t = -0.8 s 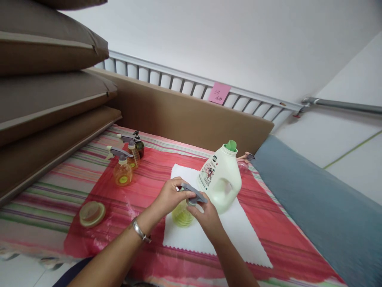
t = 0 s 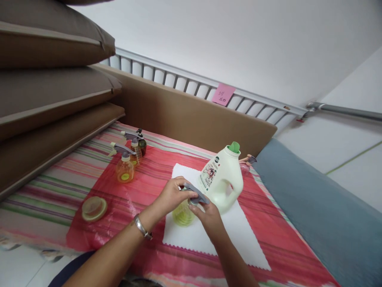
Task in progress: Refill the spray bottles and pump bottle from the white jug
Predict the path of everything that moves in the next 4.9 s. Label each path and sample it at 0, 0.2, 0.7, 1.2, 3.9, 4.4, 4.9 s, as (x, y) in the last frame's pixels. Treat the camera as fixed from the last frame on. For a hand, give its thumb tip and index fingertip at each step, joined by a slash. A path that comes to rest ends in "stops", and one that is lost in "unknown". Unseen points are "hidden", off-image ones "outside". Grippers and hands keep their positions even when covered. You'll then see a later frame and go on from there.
yellow spray bottle with grey trigger: (184, 211) (184, 211) (182, 212) (187, 213) (250, 180) stops
yellow spray bottle body: (125, 171) (125, 171) (125, 171) (125, 171) (121, 172) (155, 179) (191, 210)
grey spray head with dip tube: (122, 150) (122, 150) (122, 150) (122, 150) (118, 150) (165, 155) (203, 187)
left hand: (198, 194)/(196, 193) (198, 194)/(195, 193) (195, 191)/(193, 191) (193, 193)/(192, 184) unknown
right hand: (190, 203)/(191, 195) (190, 203)/(190, 191) (190, 203)/(192, 196) (203, 209)/(205, 205) (123, 155)/(126, 148) (162, 159)/(165, 163) (198, 188)/(203, 195)

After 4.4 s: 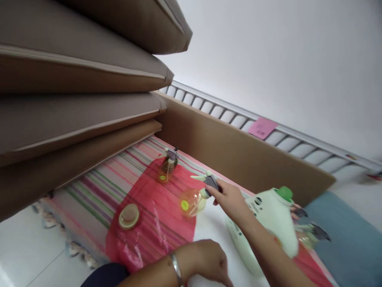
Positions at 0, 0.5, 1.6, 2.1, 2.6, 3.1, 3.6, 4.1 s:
yellow spray bottle body: (192, 203) (230, 256) (226, 241) (227, 240) (224, 243) (223, 244) (211, 245) (241, 266)
grey spray head with dip tube: (210, 183) (252, 232) (215, 200) (210, 195) (211, 196) (219, 206) (212, 197) (184, 175)
left hand: outside/(222, 284) (246, 263)/(241, 237) (227, 216)/(229, 213) (219, 206)/(223, 206) (219, 207)/(223, 206) (231, 222)/(230, 215) (225, 214)/(221, 207) (196, 181)/(192, 188)
right hand: (206, 185)/(207, 191) (244, 231)/(251, 243) (246, 250)/(235, 231) (252, 257)/(239, 231) (246, 259)/(234, 228) (216, 260)/(228, 226) (208, 257)/(222, 225) (236, 266)/(251, 249)

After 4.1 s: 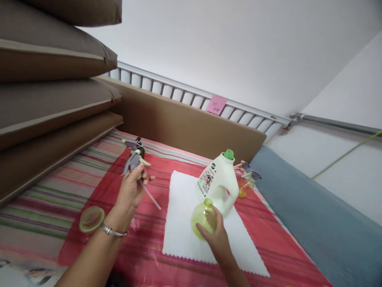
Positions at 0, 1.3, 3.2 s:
yellow spray bottle body: (204, 220) (184, 214) (183, 217)
grey spray head with dip tube: (134, 162) (166, 183) (177, 190)
white jug with green spout: (218, 184) (220, 183) (248, 219)
left hand: (147, 165)/(145, 172) (173, 183)/(181, 186) (182, 190)/(192, 194)
right hand: (197, 222)/(209, 205) (224, 187)/(227, 191) (252, 221)/(253, 208)

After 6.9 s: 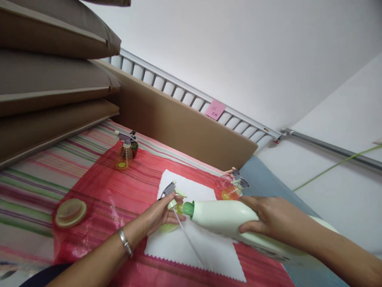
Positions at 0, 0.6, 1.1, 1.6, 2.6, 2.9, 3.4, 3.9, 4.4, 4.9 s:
grey spray head with dip tube: (169, 191) (169, 191) (167, 190) (167, 188) (151, 171) (157, 174) (169, 186) (236, 181) (213, 187) (190, 196)
white jug with green spout: (239, 226) (239, 226) hidden hidden (203, 182) stops
left hand: (174, 192)/(182, 199) (174, 192)/(182, 199) (173, 191)/(182, 198) (172, 189)/(181, 194) (158, 172)/(165, 179) (163, 176)/(172, 181) (178, 199)/(185, 192) (177, 221)/(177, 193) (174, 226)/(177, 197) (173, 227)/(176, 198)

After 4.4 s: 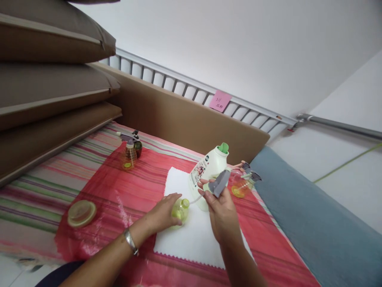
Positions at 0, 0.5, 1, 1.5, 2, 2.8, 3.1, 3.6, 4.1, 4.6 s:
yellow spray bottle body: (179, 211) (179, 212) (179, 213) (179, 212) (180, 214) (179, 217) (182, 214) (186, 215) (182, 218) (181, 219)
grey spray head with dip tube: (220, 183) (196, 194) (199, 195) (194, 196) (193, 198) (185, 194) (186, 193) (189, 194) (182, 197) (182, 199)
left hand: (181, 225)/(183, 195) (180, 226)/(182, 196) (179, 226)/(182, 197) (180, 225)/(182, 200) (180, 228)/(184, 199) (186, 202)/(187, 197) (187, 202)/(188, 195) (189, 203)/(189, 197) (189, 208)/(186, 196) (190, 210)/(190, 202)
right hand: (206, 190)/(210, 182) (187, 200)/(189, 191) (189, 201)/(192, 191) (185, 203)/(187, 195) (184, 206)/(186, 199) (181, 211)/(184, 197) (184, 209)/(187, 197) (204, 207)/(202, 198) (184, 198)/(180, 194) (184, 198)/(179, 196)

